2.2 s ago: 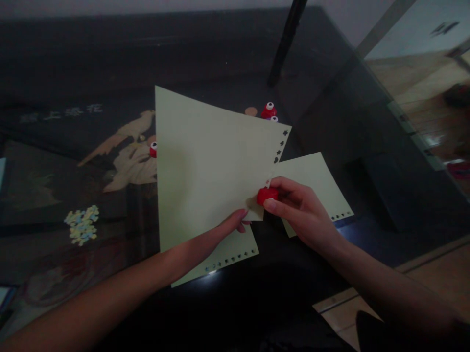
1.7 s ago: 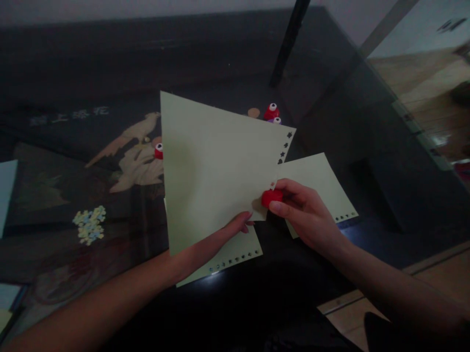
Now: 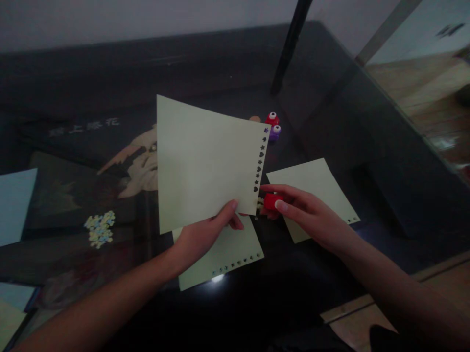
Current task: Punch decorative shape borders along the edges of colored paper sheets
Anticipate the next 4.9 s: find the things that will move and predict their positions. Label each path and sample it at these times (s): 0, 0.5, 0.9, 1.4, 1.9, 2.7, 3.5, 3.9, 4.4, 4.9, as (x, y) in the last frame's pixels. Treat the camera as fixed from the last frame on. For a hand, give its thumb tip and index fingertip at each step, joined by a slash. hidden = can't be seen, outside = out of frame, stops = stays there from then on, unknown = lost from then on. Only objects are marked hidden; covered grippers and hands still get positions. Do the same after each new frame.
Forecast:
pale green paper sheet with punched border: (210, 168) (216, 167) (221, 167) (218, 169) (213, 164) (228, 167) (239, 180) (272, 182) (318, 193) (313, 199)
red craft punch: (273, 203) (288, 189) (290, 189) (286, 184) (279, 140) (272, 140) hidden hidden (263, 140) (263, 140)
left hand: (236, 202)/(238, 231) (236, 202)/(238, 231) (239, 203)/(240, 230) (239, 200)/(243, 215) (231, 200)/(233, 187) (226, 205)/(228, 193) (203, 175)/(210, 165) (220, 163)/(229, 166) (279, 172)/(284, 162) (272, 173)/(278, 172)
right hand: (272, 203)/(259, 189) (296, 171)/(273, 185) (300, 167)/(276, 188) (293, 172)/(278, 174) (275, 143)/(277, 140) (275, 142)/(272, 139) (268, 160)/(269, 154) (310, 163)/(308, 151) (348, 184)/(347, 173) (341, 189)/(338, 178)

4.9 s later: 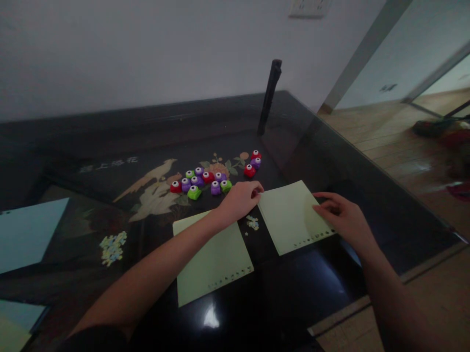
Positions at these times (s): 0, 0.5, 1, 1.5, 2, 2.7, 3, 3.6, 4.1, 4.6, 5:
pale green paper sheet with punched border: (294, 216) (293, 216) (291, 216) (292, 216) (291, 216) (291, 217) (291, 217) (290, 218) (283, 225) stops
left hand: (258, 196)/(264, 195) (257, 203)/(265, 198) (256, 204)/(265, 198) (257, 205)/(265, 199) (257, 206)/(264, 200) (258, 206)/(264, 200) (258, 205)/(264, 200) (259, 204)/(265, 198) (201, 221)/(207, 217) (188, 241)/(185, 218) (190, 243)/(187, 219)
right hand: (314, 207)/(313, 198) (313, 207)/(311, 198) (312, 207)/(310, 199) (312, 207)/(311, 199) (312, 208)/(310, 199) (312, 208)/(310, 200) (312, 208)/(309, 202) (311, 208)/(307, 203) (287, 206)/(283, 205) (230, 226)/(225, 200) (234, 225)/(228, 203)

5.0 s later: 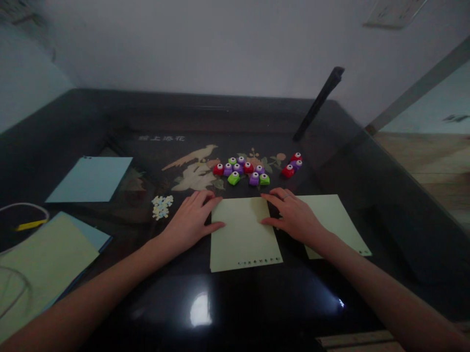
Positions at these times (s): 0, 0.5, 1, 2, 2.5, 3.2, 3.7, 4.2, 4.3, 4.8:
pale green paper sheet with punched border: (243, 232) (243, 231) (242, 230) (247, 204) (245, 196) (250, 197) (328, 174) (338, 177) (332, 179) (337, 174)
purple craft punch: (254, 179) (254, 179) (254, 179) (254, 179) (254, 179) (254, 179) (254, 179) (254, 179) (254, 179) (270, 184)
left hand: (222, 222)/(222, 200) (221, 220)/(221, 202) (216, 209)/(222, 199) (222, 208)/(225, 209) (220, 205)/(221, 206) (225, 207)/(226, 208) (239, 187)/(244, 186) (258, 184)/(252, 173) (257, 185)/(251, 174) (272, 194)/(272, 179)
right hand: (264, 218)/(262, 196) (265, 202)/(266, 203) (268, 200)/(259, 192) (277, 188)/(276, 198) (265, 211)/(263, 213) (267, 209)/(265, 212) (326, 199)/(323, 199) (336, 198)/(331, 199) (330, 200)/(327, 201) (333, 198)/(330, 198)

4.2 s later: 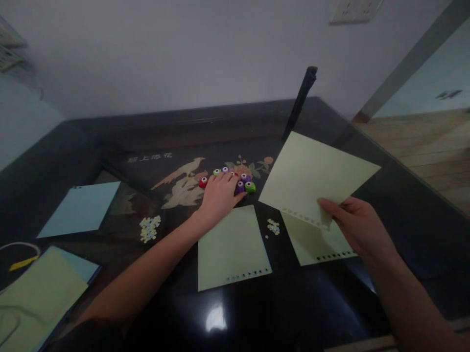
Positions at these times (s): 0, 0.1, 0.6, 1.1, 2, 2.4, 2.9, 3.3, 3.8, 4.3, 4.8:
pale green paper sheet with punched border: (314, 180) (309, 182) (314, 178) (312, 175) (313, 178) (313, 182) (307, 185) stops
purple craft punch: (240, 187) (240, 188) (251, 193) (265, 209) stops
left hand: (245, 192)/(238, 182) (244, 193)/(238, 183) (255, 203)/(254, 187) (274, 220)/(267, 210) (274, 215)/(270, 212) (274, 215)/(266, 213) (273, 214)/(265, 213) (272, 213)/(264, 215) (271, 210)/(263, 214) stops
right hand: (318, 200)/(315, 200) (313, 202)/(312, 203) (315, 200)/(313, 200) (314, 200)/(314, 198) (311, 203)/(310, 203) (312, 206)/(310, 206) (309, 209)/(306, 209) (307, 208)/(308, 215) stops

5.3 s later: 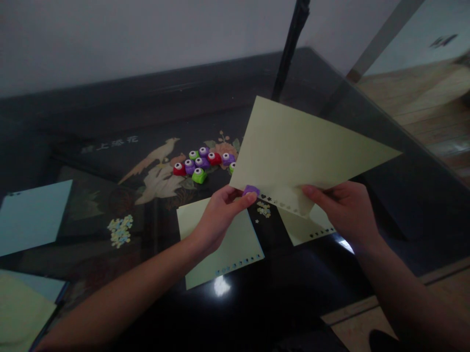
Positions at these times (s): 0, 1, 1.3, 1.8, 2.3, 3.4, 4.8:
pale green paper sheet with punched border: (300, 157) (299, 158) (299, 156) (298, 156) (298, 156) (315, 171) (318, 183)
purple craft punch: (251, 193) (251, 193) (251, 193) (251, 192) (251, 193) (260, 204) (264, 210)
left hand: (259, 194)/(253, 196) (259, 194)/(252, 197) (259, 195)/(250, 200) (258, 195)/(251, 197) (258, 194)/(250, 199) (268, 206)/(260, 204) (275, 215)/(267, 210)
right hand: (302, 189)/(299, 192) (300, 189)/(298, 192) (300, 189)/(297, 192) (300, 189)/(297, 192) (300, 189)/(297, 191) (314, 205)/(310, 201) (317, 222)/(315, 221)

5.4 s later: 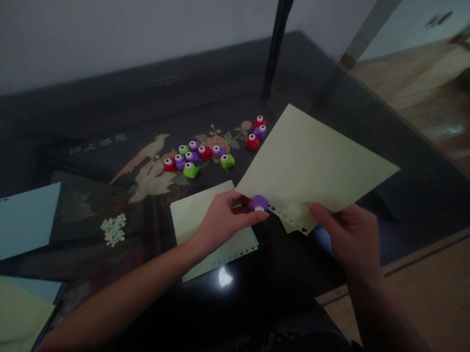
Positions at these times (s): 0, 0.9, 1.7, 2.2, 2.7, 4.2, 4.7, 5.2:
pale green paper sheet with punched border: (310, 170) (316, 169) (324, 167) (322, 166) (353, 163) (318, 190) (308, 186) (302, 191)
purple craft punch: (258, 204) (256, 207) (251, 206) (249, 197) (240, 176) (251, 125) stops
left hand: (270, 214)/(260, 204) (267, 220)/(263, 196) (254, 216)/(261, 193) (255, 206)/(258, 188) (246, 181)/(251, 166) (285, 150)/(287, 148) (273, 165)/(273, 161) (269, 170)/(269, 166)
right hand: (307, 205)/(306, 203) (314, 201)/(312, 197) (317, 201)/(316, 199) (319, 198)/(318, 193) (353, 194)/(357, 184) (349, 190)/(341, 178) (334, 178)/(337, 164) (324, 186)/(330, 171)

